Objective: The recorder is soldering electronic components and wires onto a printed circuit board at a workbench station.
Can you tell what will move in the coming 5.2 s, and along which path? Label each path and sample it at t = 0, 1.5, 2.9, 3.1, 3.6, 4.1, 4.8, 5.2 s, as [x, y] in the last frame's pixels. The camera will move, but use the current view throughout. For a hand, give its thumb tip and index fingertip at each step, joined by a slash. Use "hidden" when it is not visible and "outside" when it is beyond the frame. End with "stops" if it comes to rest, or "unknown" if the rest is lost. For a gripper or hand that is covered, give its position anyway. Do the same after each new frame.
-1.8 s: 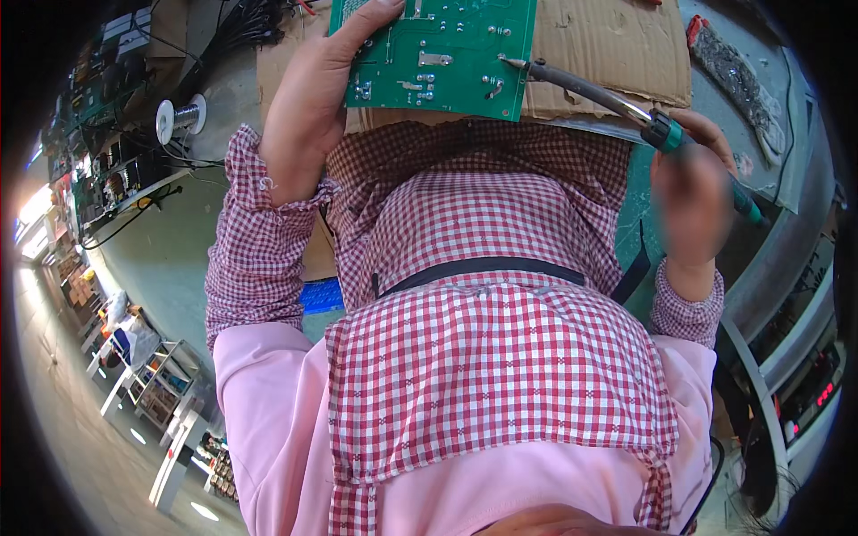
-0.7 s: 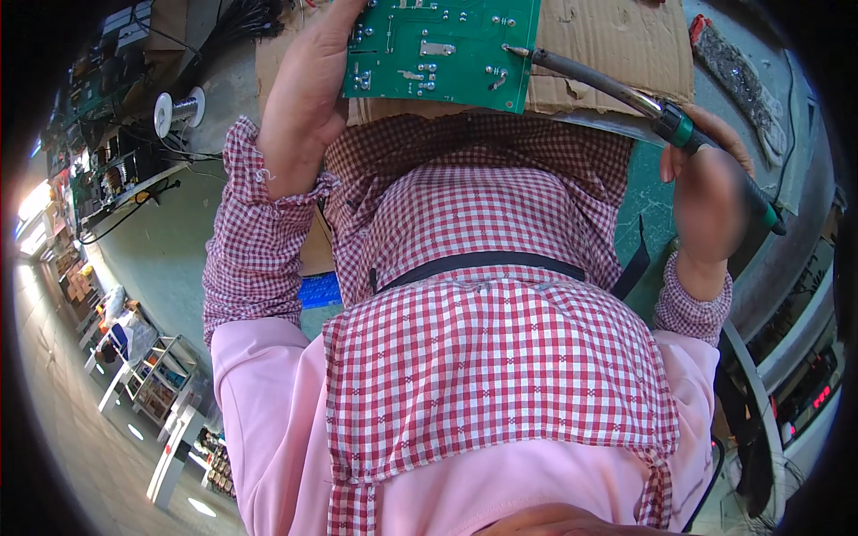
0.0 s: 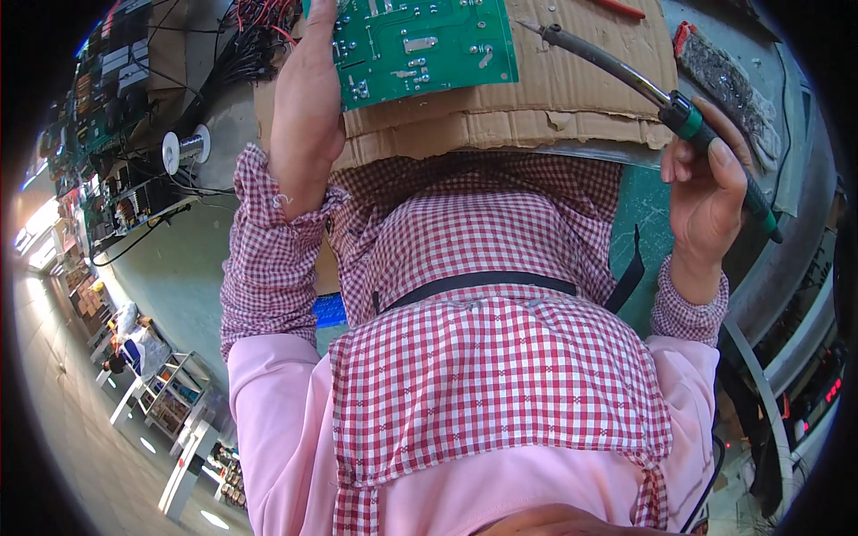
green printed circuit board: [418, 29] [421, 60] [429, 49] [433, 45] [418, 60] [438, 54] [441, 60] [441, 61]
soldering iron with green and black handle: [673, 110] [647, 131] [723, 71] [750, 76] [765, 158] [663, 140] [609, 168] [604, 166]
left hand: outside [300, 44]/[330, 37] [328, 9]/[401, 17] [340, 9]/[409, 18] [287, 66]/[338, 40] [321, 32]/[371, 32] [332, 29]/[375, 29] [326, 24]/[367, 24]
right hand: [723, 151]/[691, 96] [700, 176]/[672, 119] unknown

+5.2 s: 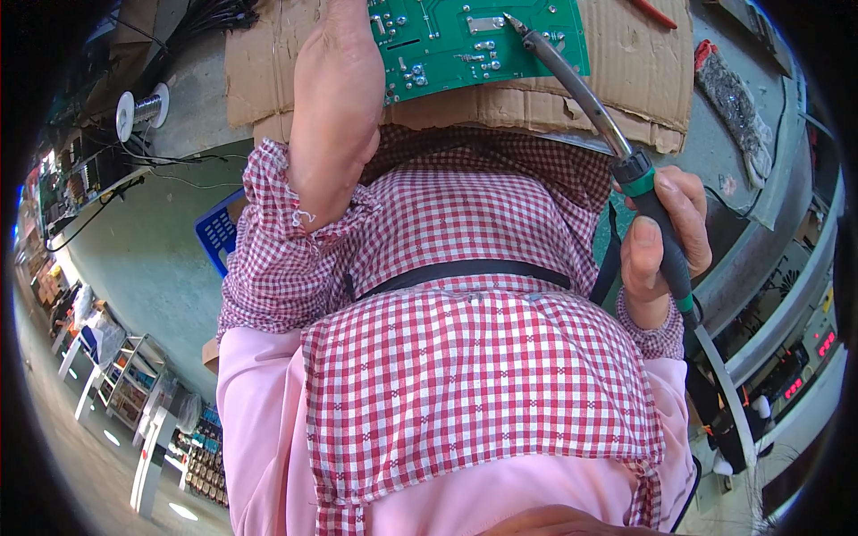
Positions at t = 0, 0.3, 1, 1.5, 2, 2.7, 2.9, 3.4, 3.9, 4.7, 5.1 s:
green printed circuit board: [469, 21] [470, 24] [470, 23] [471, 24] [471, 23] outside outside [494, 10] [516, 4] [500, 7] [490, 11]
soldering iron with green and black handle: [627, 163] [626, 167] [621, 173] [620, 174] [627, 172] [683, 160] [672, 159] [676, 160] [777, 152] [765, 193] [778, 217]
right hand: [635, 224]/[655, 177] [634, 229]/[655, 184] [625, 236]/[651, 191] [615, 236]/[634, 206] [628, 235]/[653, 195] [704, 231]/[713, 173] [697, 228]/[704, 170] [711, 236]/[711, 167] unknown

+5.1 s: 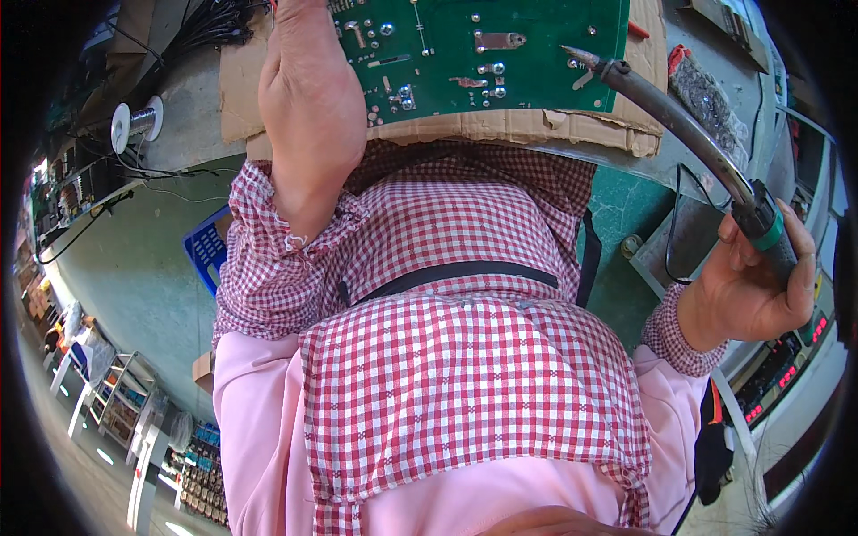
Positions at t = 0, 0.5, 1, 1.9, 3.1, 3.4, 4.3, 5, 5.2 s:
green printed circuit board: [475, 32] [474, 38] [469, 46] [455, 15] [474, 26] [505, 1] [442, 17] stops
soldering iron with green and black handle: [751, 206] [743, 218] [725, 208] [801, 170] [794, 207] [740, 67] hidden hidden hidden
left hand: outside outside outside outside outside outside [201, 31]/[203, 15] [176, 37]/[180, 26] [189, 32]/[192, 25]
right hand: [811, 277]/[786, 195] [792, 303]/[777, 223] [788, 293]/[765, 207] unknown

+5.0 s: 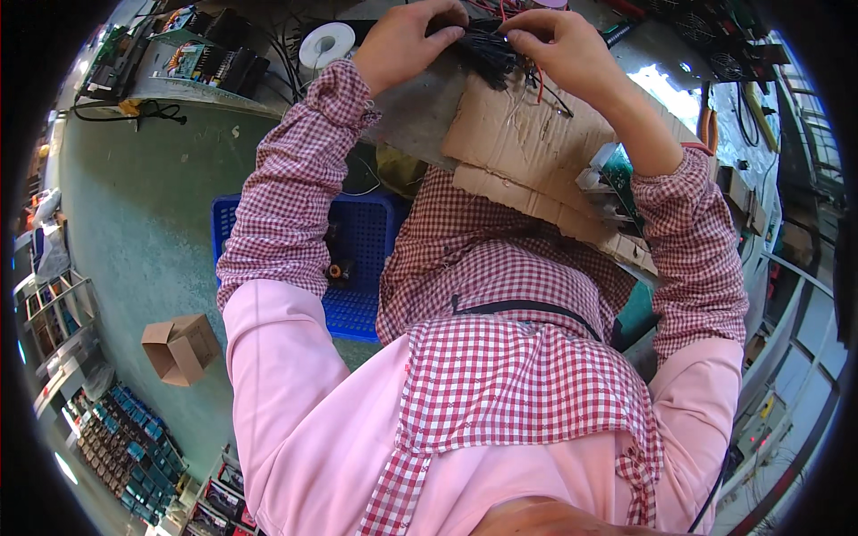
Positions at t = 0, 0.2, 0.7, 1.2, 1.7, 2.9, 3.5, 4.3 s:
pair of black wires with stripped ends: hidden hidden hidden [465, 26] [759, 165] [681, 363] [671, 400] [681, 379]
left hand: [467, 31]/[468, 24] [470, 36]/[470, 31] [468, 26]/[470, 20] [463, 37]/[459, 16] [502, 50]/[499, 10] [669, 348]/[716, 326] [668, 401]/[698, 354] [667, 394]/[702, 355]
right hand: [515, 31]/[511, 23] [521, 26]/[516, 24] [526, 14]/[528, 20] [501, 41]/[507, 35] [793, 243]/[780, 229] [710, 431]/[720, 348] [695, 407]/[681, 365] [706, 393]/[699, 360]

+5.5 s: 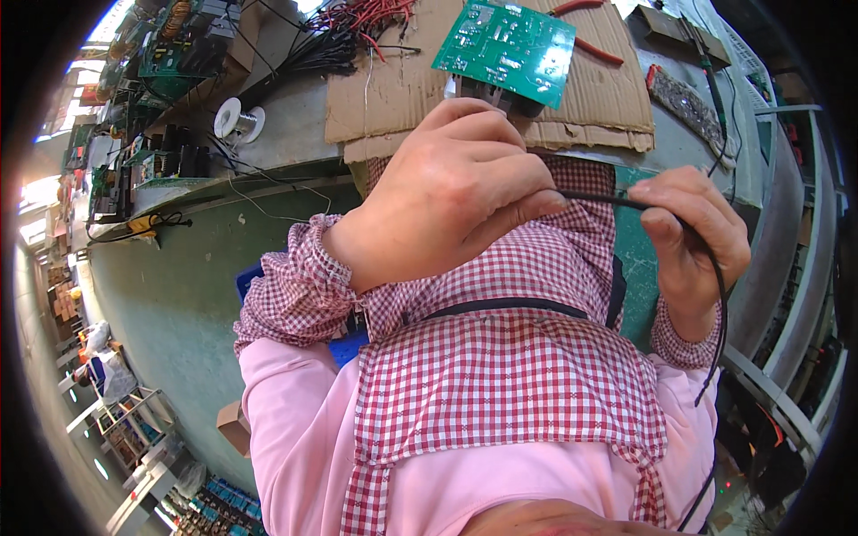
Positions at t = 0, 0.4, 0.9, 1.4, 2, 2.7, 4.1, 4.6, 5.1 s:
green printed circuit board: [507, 51] [507, 51] [507, 51] [507, 51] [507, 51] [511, 54] [341, 145] [339, 147] [349, 142]
pair of black wires with stripped ends: [670, 214] [777, 198] [693, 116] [676, 142] [688, 183] [741, 195] [577, 230] [563, 232] [561, 230]
left hand: [540, 207]/[537, 189] [428, 118]/[432, 112] outside [602, 138]/[598, 126] [599, 148]/[593, 135] [581, 57]/[504, 2] [304, 205]/[294, 130] [315, 203]/[299, 152] [332, 180]/[328, 161]
right hand: [635, 220]/[646, 194] [749, 193]/[735, 180] [663, 98]/[664, 98] [642, 141]/[647, 116] [651, 164]/[652, 139] [732, 190]/[730, 167] [614, 275]/[572, 227] [592, 273]/[552, 231] [598, 277]/[552, 235]

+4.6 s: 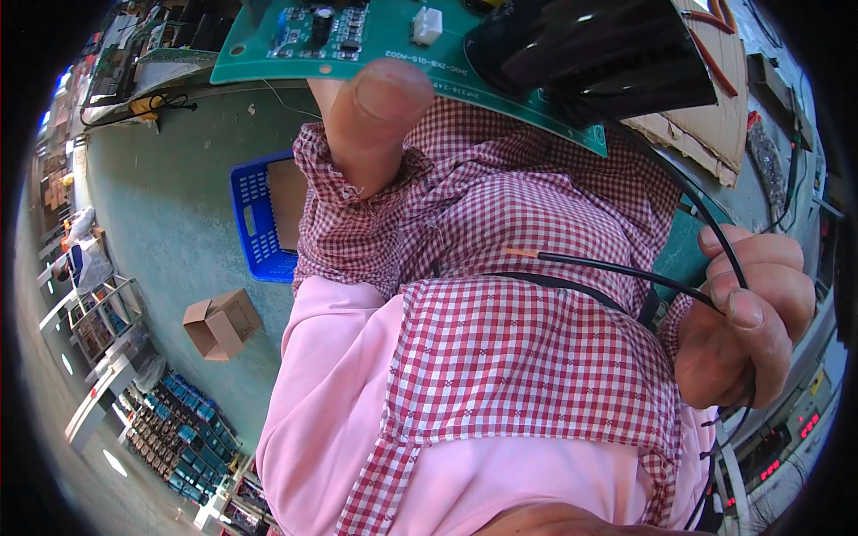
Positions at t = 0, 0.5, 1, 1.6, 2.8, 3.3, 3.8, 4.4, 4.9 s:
green printed circuit board: [422, 38] [419, 41] [409, 46] [411, 49] [421, 48] [431, 46] [443, 45] [434, 44] [431, 41]
pair of black wires with stripped ends: [735, 295] [737, 294] [740, 299] [738, 309] [770, 302] [794, 280] [795, 294] [811, 320] [772, 319]
left hand: [369, 99]/[361, 29] [384, 79]/[384, 56] [357, 88]/[366, 73] [227, 144]/[287, 96] [398, 100]/[399, 68] unknown
right hand: [733, 347]/[740, 298] [740, 357]/[743, 305] [748, 359]/[752, 308] [742, 358]/[729, 317] [762, 376]/[763, 289] [784, 380]/[799, 320] [793, 385]/[805, 345] [795, 402]/[805, 381] [749, 396]/[752, 367]

